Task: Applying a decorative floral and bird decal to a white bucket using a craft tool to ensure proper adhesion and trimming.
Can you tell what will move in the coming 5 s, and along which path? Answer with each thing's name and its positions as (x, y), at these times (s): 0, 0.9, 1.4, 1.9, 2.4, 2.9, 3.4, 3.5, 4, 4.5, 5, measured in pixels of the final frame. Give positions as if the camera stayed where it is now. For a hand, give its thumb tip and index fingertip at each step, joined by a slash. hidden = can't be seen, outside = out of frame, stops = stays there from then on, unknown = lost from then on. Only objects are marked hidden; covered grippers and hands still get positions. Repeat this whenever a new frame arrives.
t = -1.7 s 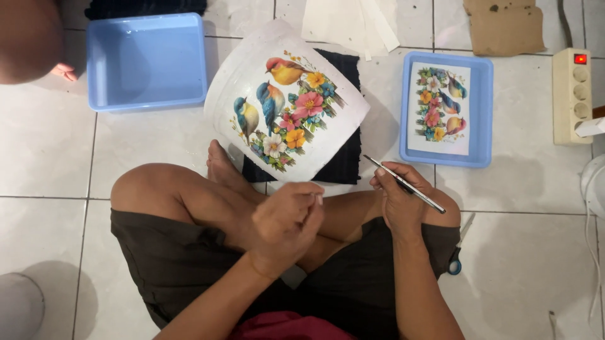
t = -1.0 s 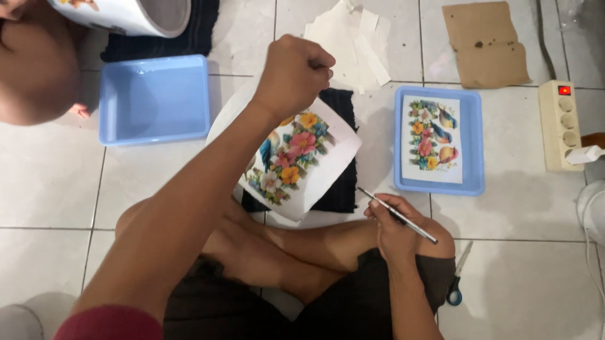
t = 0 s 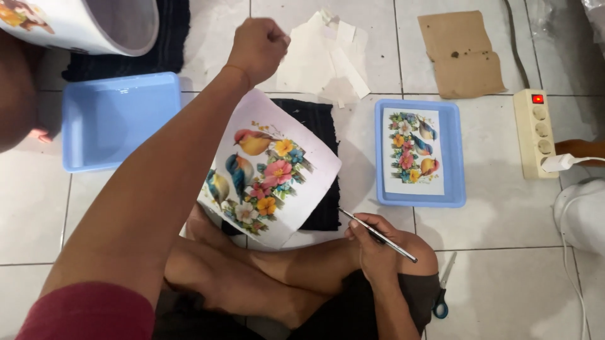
white bucket with bird and flower decal: (262, 170) (262, 170) (262, 170) (250, 169) (263, 160) (269, 164) (270, 163) stops
silver craft knife: (379, 235) (380, 236) (393, 235) (353, 242) (344, 247) (333, 239) (327, 231) (326, 230) (324, 229) (330, 203) (340, 199)
left hand: (282, 41)/(281, 52) (300, 28)/(295, 32) (191, 106)/(208, 99) (201, 120)/(215, 110) (212, 110)/(220, 95) (206, 130)/(213, 116) stops
right hand: (352, 225)/(354, 216) (354, 224)/(355, 217) (370, 224)/(373, 215) (328, 227)/(332, 218) (328, 219)/(337, 208) (318, 211)/(327, 203) (313, 204)/(323, 199) (313, 203)/(321, 198) (313, 201)/(321, 198) (299, 179)/(334, 163) (312, 178)/(339, 164)

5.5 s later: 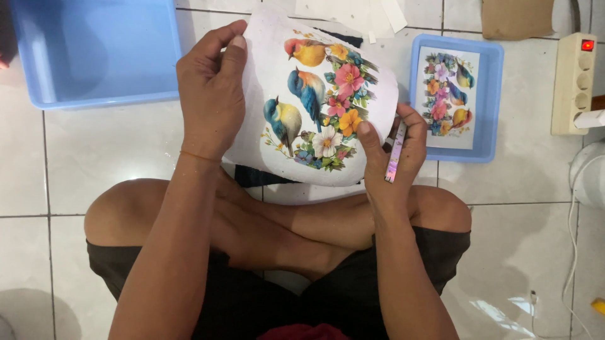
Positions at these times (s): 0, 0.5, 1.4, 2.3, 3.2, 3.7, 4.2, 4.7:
white bucket with bird and flower decal: (313, 97) (312, 97) (312, 98) (310, 97) (309, 97) (320, 94) (315, 106) (330, 94)
silver craft knife: (396, 151) (395, 154) (387, 159) (395, 162) (425, 189) (440, 180) (432, 178) (436, 186)
left hand: (238, 45)/(247, 25) (237, 46)/(245, 27) (238, 45)/(246, 26) (235, 44)/(244, 25) (234, 59)/(242, 40) (239, 74)/(243, 55) (236, 84)/(238, 64) (263, 39)/(266, 29)
right hand: (363, 124)/(394, 108) (370, 129)/(390, 109) (348, 148)/(383, 115) (373, 142)/(383, 118) (391, 145)/(400, 126) (424, 155)/(426, 136) (422, 151)/(425, 137) (419, 152)/(423, 149)

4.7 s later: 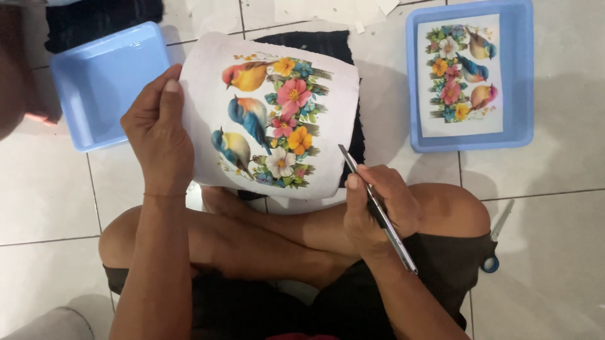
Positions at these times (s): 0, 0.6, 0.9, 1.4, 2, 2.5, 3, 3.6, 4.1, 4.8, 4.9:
white bucket with bird and flower decal: (267, 115) (263, 119) (264, 118) (263, 118) (262, 117) (260, 117) (259, 116) (255, 117) (253, 118) stops
silver craft knife: (378, 210) (337, 213) (334, 209) (334, 210) (328, 209) (326, 207) (315, 208) (313, 211) (317, 214) (363, 192) (370, 183)
left hand: (168, 84)/(178, 70) (161, 95)/(172, 81) (167, 91)/(175, 75) (167, 91)/(174, 76) (168, 93)/(176, 80) (168, 93)/(175, 79) (169, 93)/(176, 79) (164, 92)/(174, 79) (163, 92)/(171, 79) stops
right hand: (355, 172)/(363, 166) (321, 176)/(328, 174) (321, 177)/(331, 176) (322, 179)/(332, 175) (320, 175)/(328, 175) (318, 173)/(324, 171) (311, 174)/(319, 173) (310, 177)/(317, 178) (313, 181)/(318, 181) (329, 173)/(332, 164) (335, 171)/(334, 158)

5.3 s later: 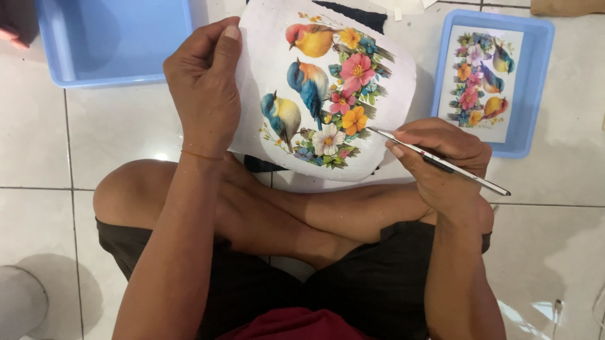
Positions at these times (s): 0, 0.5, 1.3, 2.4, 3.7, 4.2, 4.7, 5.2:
silver craft knife: (438, 161) (432, 172) (416, 186) (389, 208) (408, 190) (404, 189) (416, 193) (452, 205)
left hand: (231, 36)/(239, 22) (231, 34)/(240, 21) (232, 36)/(242, 23) (231, 36)/(241, 24) (230, 37)/(240, 25) (228, 37)/(237, 25) (229, 38)/(240, 27) (276, 11)/outside
right hand: (392, 150)/(400, 138) (392, 155)/(401, 144) (386, 163)/(400, 156) (376, 176)/(385, 176) (387, 160)/(399, 154) (384, 157)/(395, 151) (401, 161)/(416, 154) (450, 169)/(464, 168)

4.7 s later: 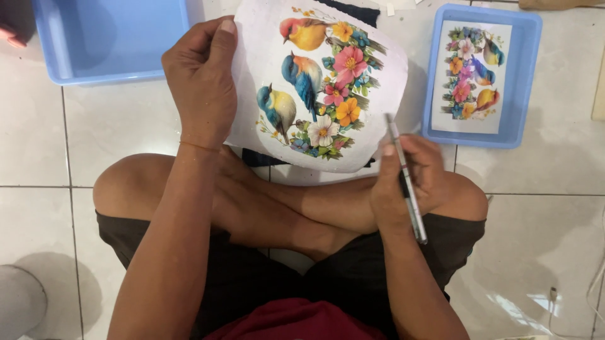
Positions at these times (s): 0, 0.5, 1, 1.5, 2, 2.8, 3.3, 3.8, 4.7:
white bucket with bird and flower decal: (314, 79) (313, 76) (283, 79) (276, 79) (268, 78) stops
silver craft knife: (406, 178) (439, 189) (373, 177) (348, 184) (316, 194) (304, 197) (315, 199) (311, 196) (310, 207)
left hand: (226, 29)/(236, 20) (271, 5)/outside (289, 161)/(231, 103) (297, 165)/(283, 143) (293, 166)/(281, 138) (294, 167)/(281, 138) (296, 165)/(284, 137) (293, 161)/(270, 139) (296, 160)/(278, 144)
right hand: (390, 149)/(404, 141) (436, 154)/(449, 153) (360, 145)/(370, 136) (324, 153)/(338, 148) (292, 165)/(301, 161) (288, 168)/(290, 166) (298, 172)/(300, 167) (292, 169)/(294, 163) (289, 178)/(292, 173)

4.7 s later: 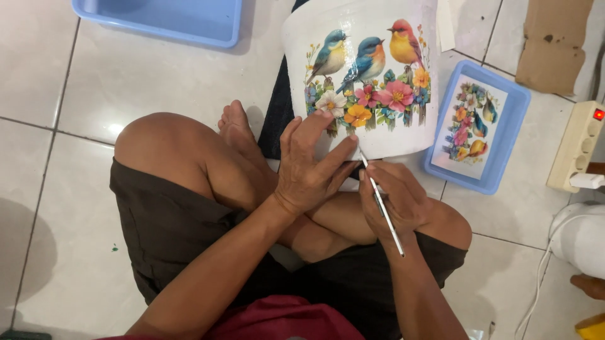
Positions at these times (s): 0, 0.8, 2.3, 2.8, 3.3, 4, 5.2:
white bucket with bird and flower decal: (364, 75) (365, 65) (358, 64) stops
silver craft knife: (381, 200) (409, 198) (384, 176) (382, 179) (375, 180) (381, 180) (449, 150)
left hand: (359, 157)/(355, 137) (345, 152)/(343, 151) (344, 150)/(340, 155) (345, 149)/(340, 153) (344, 149)/(339, 154) (344, 150)/(340, 154) (339, 147)/(337, 151)
right hand: (364, 170)/(369, 167) (405, 152)/(427, 148) (392, 128)/(382, 120) (390, 134)/(380, 122) (383, 136)/(372, 122) (381, 138)/(375, 122) (418, 131)/(426, 128)

